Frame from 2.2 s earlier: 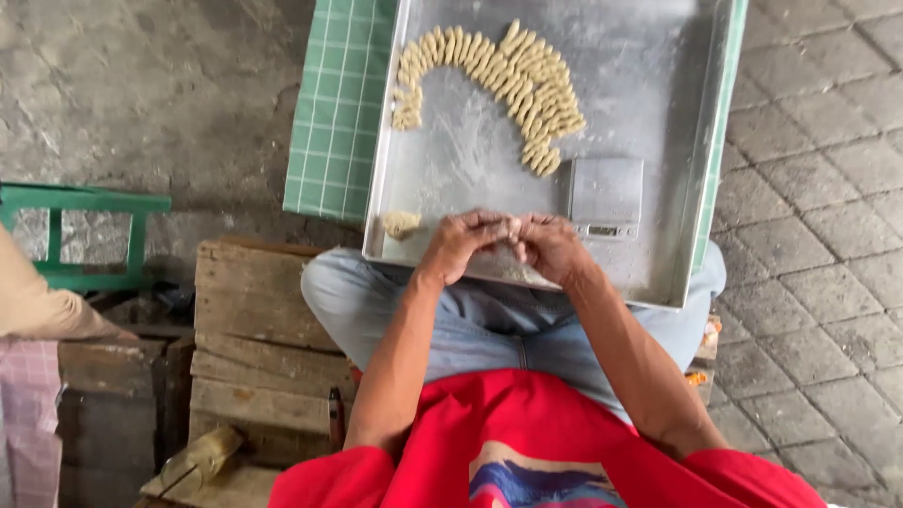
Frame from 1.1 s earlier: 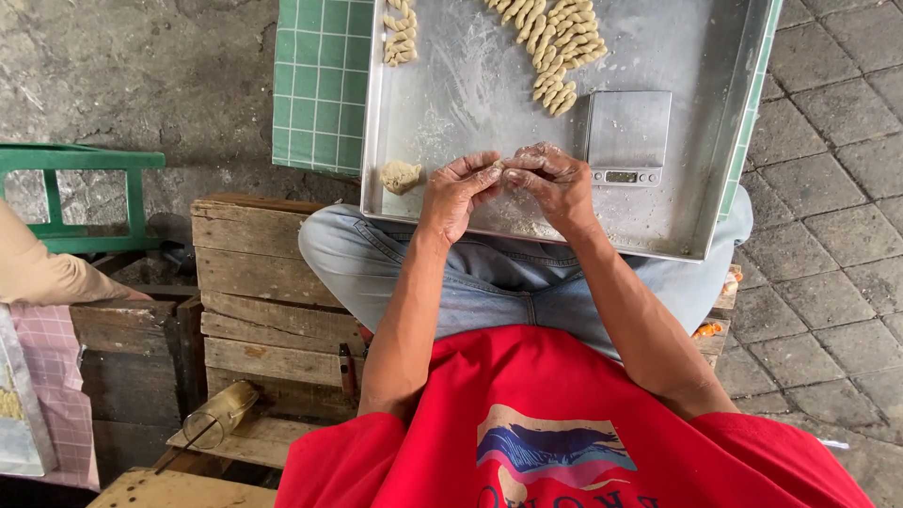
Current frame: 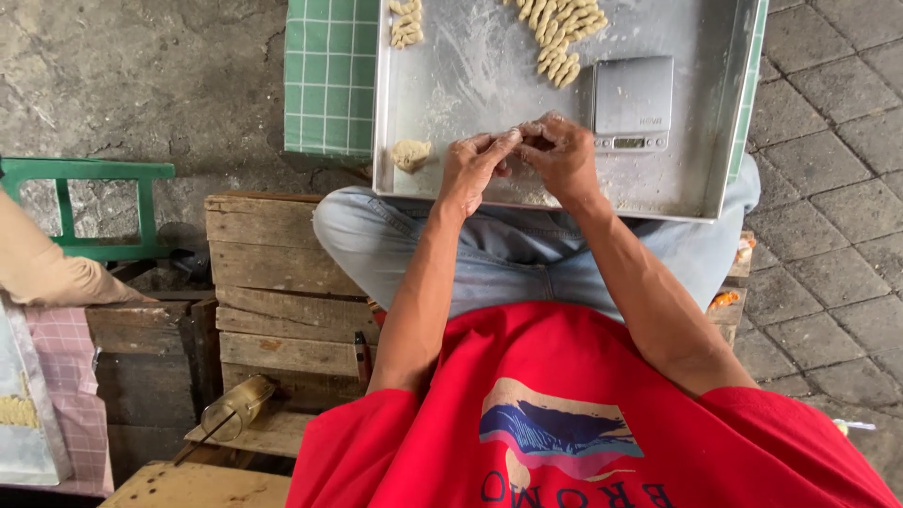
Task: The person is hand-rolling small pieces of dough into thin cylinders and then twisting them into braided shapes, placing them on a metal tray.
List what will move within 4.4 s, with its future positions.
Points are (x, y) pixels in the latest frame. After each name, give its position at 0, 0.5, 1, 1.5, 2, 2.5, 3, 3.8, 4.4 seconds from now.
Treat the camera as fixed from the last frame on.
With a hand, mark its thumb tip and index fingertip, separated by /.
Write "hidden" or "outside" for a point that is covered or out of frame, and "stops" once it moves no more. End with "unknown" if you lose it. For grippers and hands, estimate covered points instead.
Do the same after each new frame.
small piece of dough: (525, 131) (510, 159) (528, 160) (538, 154) (535, 156) (535, 159) hidden hidden hidden
left hand: (512, 134)/(512, 145) (504, 139)/(512, 159) (538, 164)/(531, 141) (542, 170)/(547, 148) (553, 177)/(548, 143) (535, 164)/(534, 134) (523, 108)/(537, 80) (509, 121)/(543, 103) (486, 133)/(496, 120)
right hand: (508, 146)/(519, 137) (503, 160)/(506, 162) (527, 152)/(522, 173) (533, 149)/(524, 167) (531, 149)/(521, 167) (536, 148)/(530, 156) (529, 142)/(532, 108) (538, 92)/(545, 13) (525, 149)/(528, 137)

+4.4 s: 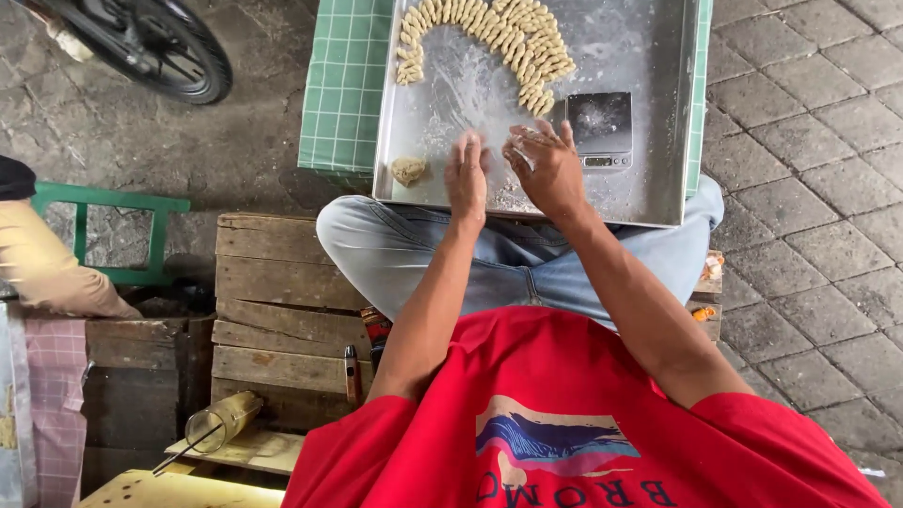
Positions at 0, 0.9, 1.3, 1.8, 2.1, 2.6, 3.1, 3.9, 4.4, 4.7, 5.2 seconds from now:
left hand: (472, 135)/(481, 130) (467, 141)/(470, 149) (473, 140)/(471, 155) (470, 141)/(467, 156) (471, 164)/(455, 140) (452, 88)/(482, 69) (477, 112)/(488, 107) (522, 73)/(490, 35) (532, 81)/(483, 40) (537, 131)/(499, 87) (512, 48)/(471, 18)
right hand: (506, 151)/(509, 142) (419, 73)/(438, 31) (435, 122)/(454, 74) (422, 107)/(439, 62) (486, 68)/(473, 53) (502, 60)/(488, 34) (576, 22)/outside (662, 91)/(710, 64) (666, 91)/(710, 68) (665, 95)/(709, 68) (662, 87)/(706, 63)

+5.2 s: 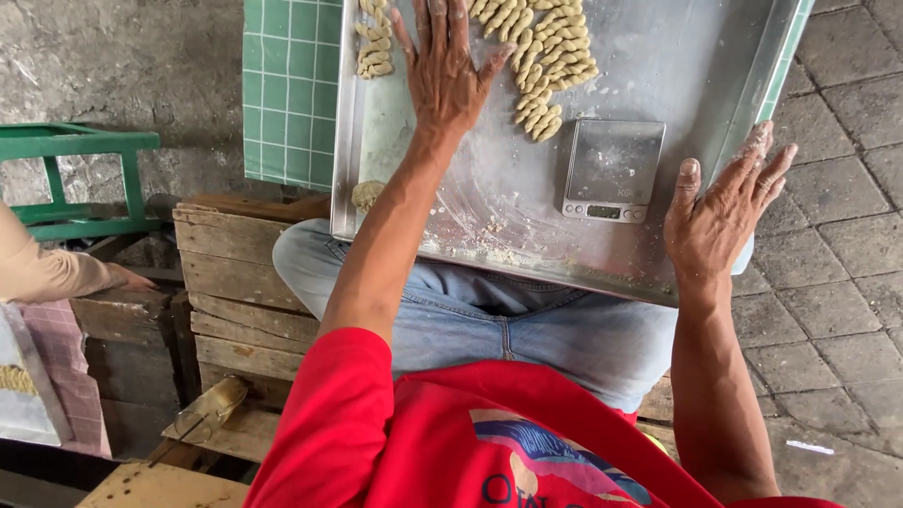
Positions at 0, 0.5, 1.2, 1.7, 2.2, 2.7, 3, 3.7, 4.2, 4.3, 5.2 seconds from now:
small piece of dough: hidden hidden hidden (456, 110) hidden hidden hidden (441, 133) (439, 155) (439, 160) (474, 187)
left hand: (505, 52)/outside (492, 87)/(438, 41) (517, 141)/(486, 74) (460, 61)/(418, 1) (508, 120)/(456, 70) (501, 88)/(456, 35) (494, 55)/(445, 1) (455, 164)/(420, 116) (449, 196)/(436, 146) (454, 203)/(433, 154) (472, 203)/(470, 197)
right hand: (692, 165)/(763, 130) (696, 169)/(762, 134) (691, 170)/(761, 136) (698, 172)/(763, 136) (695, 171)/(760, 139) (692, 169)/(759, 138) (691, 169)/(760, 137) (498, 175)/(516, 111) (431, 211)/(451, 143) (436, 221)/(456, 154) (481, 190)/(483, 186)

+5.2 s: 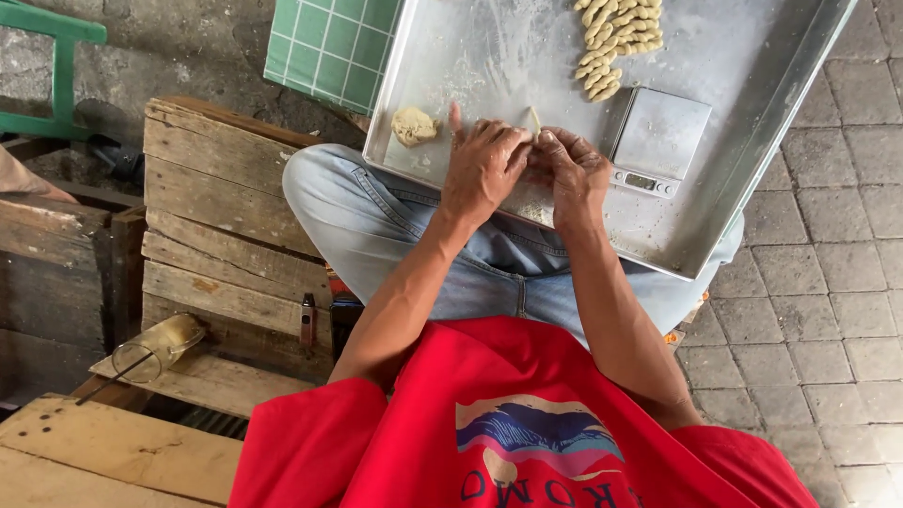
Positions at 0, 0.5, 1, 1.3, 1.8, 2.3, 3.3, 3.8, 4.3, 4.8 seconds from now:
small piece of dough: (535, 130) (526, 147) (527, 146) (546, 142) (544, 134) (543, 135) (532, 129) (530, 132) stops
left hand: (530, 145)/(529, 139) (524, 146)/(534, 132) (522, 143)/(520, 120) (532, 140)/(521, 139) (539, 141)/(535, 132) (537, 141)/(534, 128) (524, 135)/(524, 109) (521, 129)/(527, 121) (520, 127)/(519, 119) (520, 127)/(520, 117)
right hand: (542, 134)/(540, 132) (535, 148)/(536, 144) (526, 155)/(525, 153) (543, 147)/(540, 143) (547, 146)/(546, 142) (545, 146)/(540, 143) (533, 145)/(531, 135) (533, 149)/(532, 127) stops

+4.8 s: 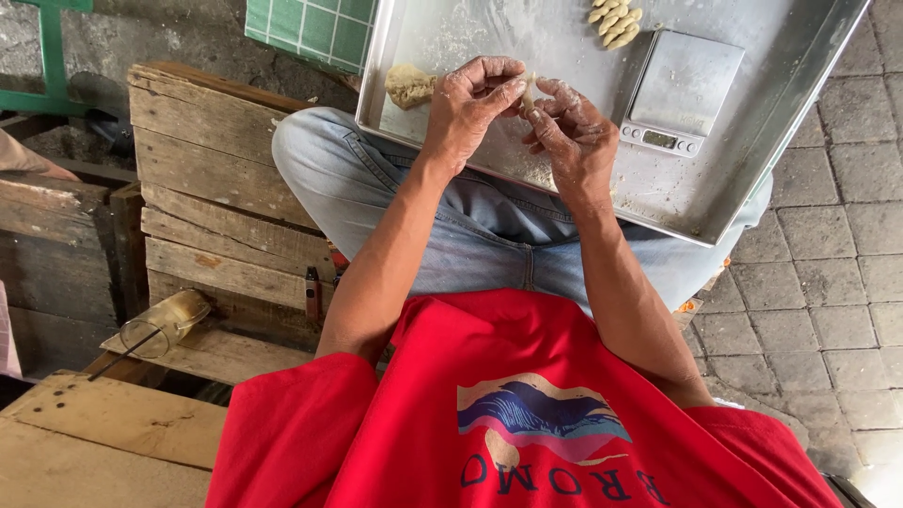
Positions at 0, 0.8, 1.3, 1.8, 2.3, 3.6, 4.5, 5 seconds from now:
large lump of dough: (409, 86) (409, 86) (409, 86) (409, 86) hidden (523, 127) (507, 104) (516, 116)
small piece of dough: (528, 93) (532, 95) (531, 98) (534, 99) outside outside stops
left hand: (524, 84)/(524, 73) (519, 87)/(525, 72) (519, 96)/(516, 79) (526, 106)/(524, 75) outside (513, 143)/(530, 107) (520, 121)/(507, 79) (519, 137)/(514, 102)
right hand: (535, 111)/(540, 83) (544, 105)/(544, 97) (540, 100)/(556, 100) (577, 113)/(575, 95) (573, 119)/(570, 107) (545, 131)/(551, 113) (556, 121)/(568, 101) (560, 124)/(571, 112)

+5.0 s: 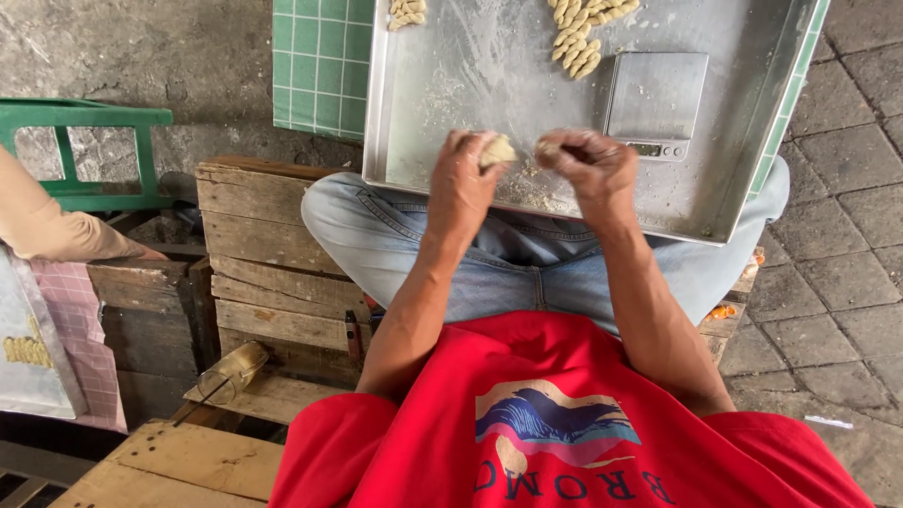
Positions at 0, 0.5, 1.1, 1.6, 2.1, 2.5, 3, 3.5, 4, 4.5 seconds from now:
large lump of dough: (494, 151) (453, 140) (404, 128) stops
small piece of dough: (546, 148) (649, 94) (534, 132) (536, 140) (542, 157) (533, 144) (534, 137) (545, 146) (532, 139) (535, 141)
left hand: (502, 168)/(492, 139) (444, 121)/(429, 96) (534, 134)/(527, 120) (531, 139)/(535, 137) (535, 159)/(529, 149) (532, 137)/(526, 129) (525, 132)/(525, 133) (537, 150)/(537, 133) (531, 138)/(528, 143) (533, 136)/(537, 152)
right hand: (533, 151)/(541, 138) (659, 91)/(677, 74) (534, 141)/(539, 125) (540, 140)/(546, 129) (543, 153)/(542, 160) (534, 150)/(532, 138) (537, 144)/(543, 126) (548, 152)/(546, 147) (539, 146)/(541, 136) (535, 150)/(548, 138)

